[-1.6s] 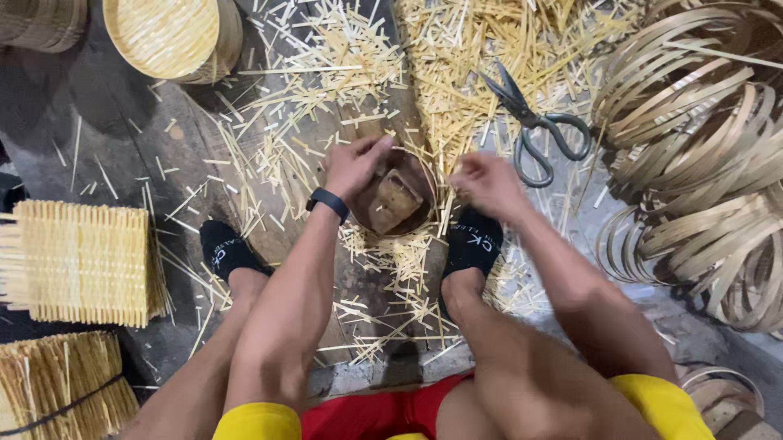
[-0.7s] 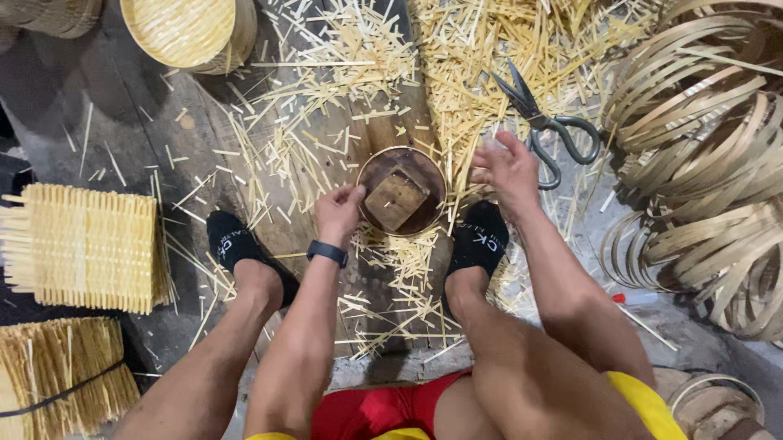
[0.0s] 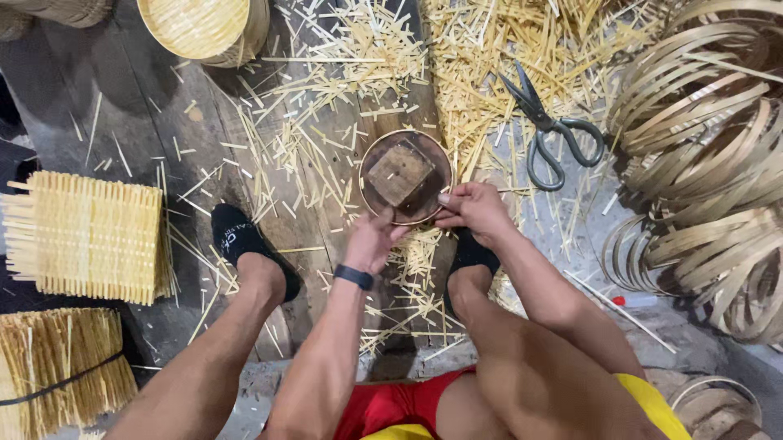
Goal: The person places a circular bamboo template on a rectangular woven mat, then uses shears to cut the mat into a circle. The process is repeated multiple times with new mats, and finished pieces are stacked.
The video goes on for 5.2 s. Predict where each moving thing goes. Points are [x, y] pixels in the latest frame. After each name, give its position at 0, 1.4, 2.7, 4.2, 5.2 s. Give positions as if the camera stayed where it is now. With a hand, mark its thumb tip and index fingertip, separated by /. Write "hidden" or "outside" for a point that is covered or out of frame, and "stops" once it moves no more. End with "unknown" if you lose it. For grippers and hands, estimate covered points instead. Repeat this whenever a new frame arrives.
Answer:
round wooden mold with block handle: [404, 176] [434, 169] [470, 203] [474, 200] [404, 155]
round woven bamboo tray: [405, 177] [418, 141] [365, 157] outside [215, 15]
woven bamboo mat: [88, 238] [88, 238] [88, 238] [88, 238] [73, 219]
left hand: [386, 212]/[381, 207] [404, 154]/[402, 138] [404, 198]/[402, 170] [241, 54]/[248, 30] [181, 217]/[130, 198]
right hand: [444, 196]/[446, 198] [424, 180]/[434, 165] [484, 223]/[486, 184] [486, 213]/[487, 175] [458, 172]/[451, 177]

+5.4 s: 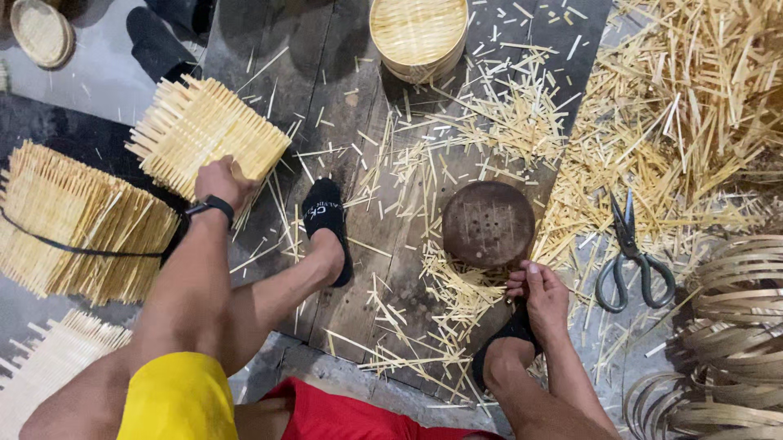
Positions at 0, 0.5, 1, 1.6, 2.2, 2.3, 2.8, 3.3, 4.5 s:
woven bamboo mat: [210, 141] [371, 99] [497, 237] [491, 256] stops
left hand: [254, 186]/[230, 166] [356, 165]/[365, 134] [443, 232]/[423, 210] [413, 232]/[404, 211] [361, 207]/[357, 195] [357, 203]/[354, 192] [362, 206]/[359, 195] [364, 201]/[362, 192] [592, 380]/[609, 335]
right hand: [533, 267]/[521, 266] [561, 267]/[534, 260] [521, 259]/[528, 253] [571, 290]/[591, 283] outside outside [780, 431]/outside outside outside

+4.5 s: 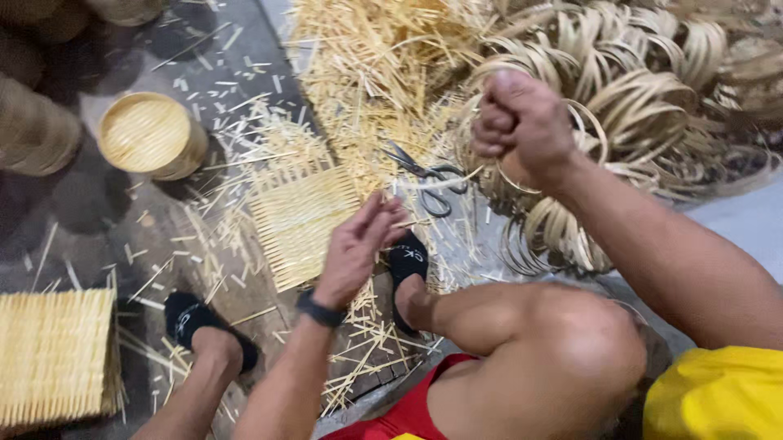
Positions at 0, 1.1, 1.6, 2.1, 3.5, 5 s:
woven bamboo mat: [306, 222] [306, 222] [306, 222] [306, 222] [306, 222] [295, 208]
thin bamboo ring: [447, 165] [341, 280] [295, 215] [295, 214] [317, 220] [309, 217]
left hand: [383, 217]/[379, 190] [248, 178]/[279, 234] [207, 181]/[233, 190] [221, 175]/[232, 193] [278, 230]/[271, 227] [293, 183]/[297, 185]
right hand: [502, 74]/[497, 104] [286, 229]/[289, 213] [340, 138]/[329, 168] [332, 158]/[330, 176] [348, 200]/[350, 193] [308, 206]/[308, 169]

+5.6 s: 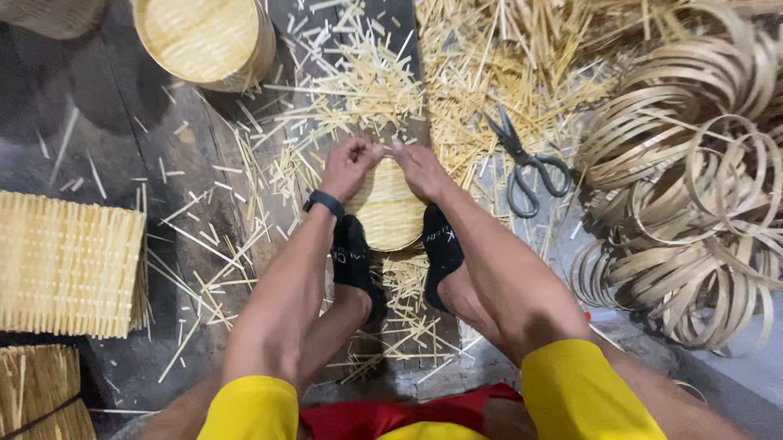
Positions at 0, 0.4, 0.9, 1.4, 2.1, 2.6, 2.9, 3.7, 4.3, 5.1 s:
round wooden mold with block handle: hidden [407, 212] [390, 210] [407, 199] [400, 197] stops
woven bamboo mat: [389, 202] [404, 196] [397, 209] [406, 194] [397, 192] stops
large metal shears: [524, 160] [524, 160] [524, 156] [525, 186] [481, 209] [471, 188] [467, 183] [456, 179] [459, 177] [470, 181]
thin bamboo ring: [389, 202] [402, 180] hidden hidden hidden hidden hidden hidden hidden hidden
left hand: [378, 150]/[373, 156] [395, 191]/[383, 163] [393, 240]/[368, 221] [419, 224]/[395, 169] [411, 228]/[396, 180] [426, 218]/[410, 178] [417, 224]/[415, 183] [395, 224]/[399, 177] [417, 223]/[387, 173] [412, 218]/[379, 176]
right hand: [393, 140]/[396, 162] [586, 169]/[615, 190] [519, 193]/[548, 166] [513, 217]/[522, 208] [469, 227]/[496, 224] [482, 202]/[500, 190] [485, 191]/[497, 181] [475, 190]/[489, 175] [474, 193]/[491, 171] [480, 186]/[492, 174]

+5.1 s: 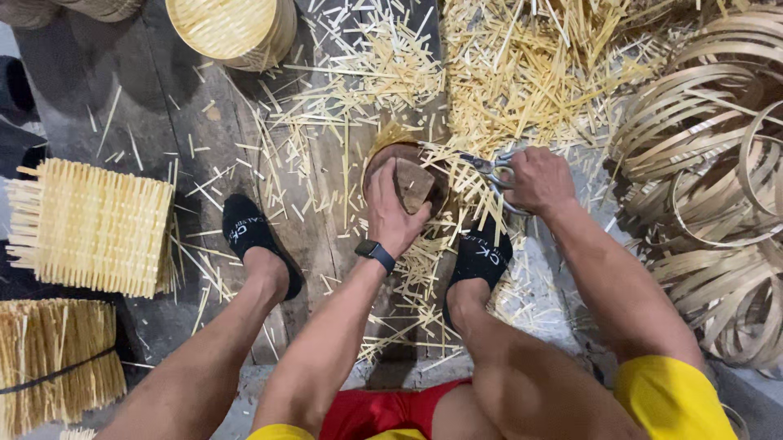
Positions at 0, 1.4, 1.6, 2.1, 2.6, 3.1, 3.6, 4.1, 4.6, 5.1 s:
round wooden mold with block handle: [410, 181] [413, 181] [414, 183] [408, 188] [408, 194] [426, 204] [419, 201] [414, 189] [415, 193] [447, 177]
woven bamboo mat: [407, 177] [410, 181] [410, 183] [406, 188] [407, 191] [426, 199] [418, 198] [415, 191] [414, 193] [427, 168]
large metal shears: [492, 169] [494, 156] [551, 125] [539, 212] [539, 115] [537, 123] stops
left hand: [425, 203]/[392, 158] [414, 225]/[435, 192] [426, 222]/[429, 171] [431, 198]/[397, 172] [393, 153]/[380, 144] [431, 159]/[425, 154] [386, 188]/[381, 183] [384, 211]/[388, 208] [389, 210]/[385, 219] [409, 206]/[393, 187]
right hand: [503, 174]/[518, 162] [518, 173]/[528, 177] [534, 153]/[573, 159] [539, 220]/[551, 217] [536, 155]/[552, 149] [454, 190]/[459, 195] [456, 197]/[458, 198] [456, 207]/[455, 211] [452, 207]/[454, 209] [428, 190]/[466, 171]

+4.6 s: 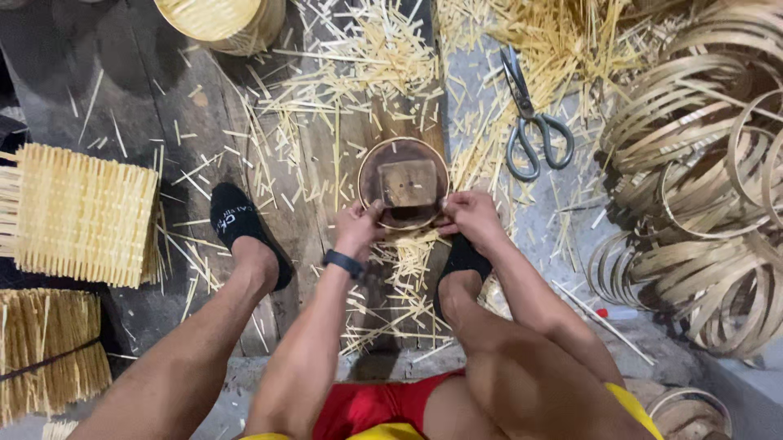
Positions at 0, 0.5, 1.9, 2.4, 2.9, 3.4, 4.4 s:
round wooden mold with block handle: [405, 183] [436, 166] [447, 159] [439, 162] [464, 193] [445, 208] [451, 205]
woven bamboo mat: [404, 183] [415, 154] [440, 133] [436, 126] [365, 164] [352, 149] outside
left hand: [379, 200]/[375, 209] [398, 194]/[382, 175] [403, 173]/[395, 144] [414, 137]/[416, 123] [322, 125]/[323, 162] [387, 192]/[394, 171] [233, 28]/[242, 16]
right hand: [442, 198]/[444, 199] [417, 179]/[455, 161] [436, 162]/[445, 154] [417, 178]/[449, 160] [482, 206]/[468, 184] [456, 218]/[448, 196] [463, 213]/[454, 189]

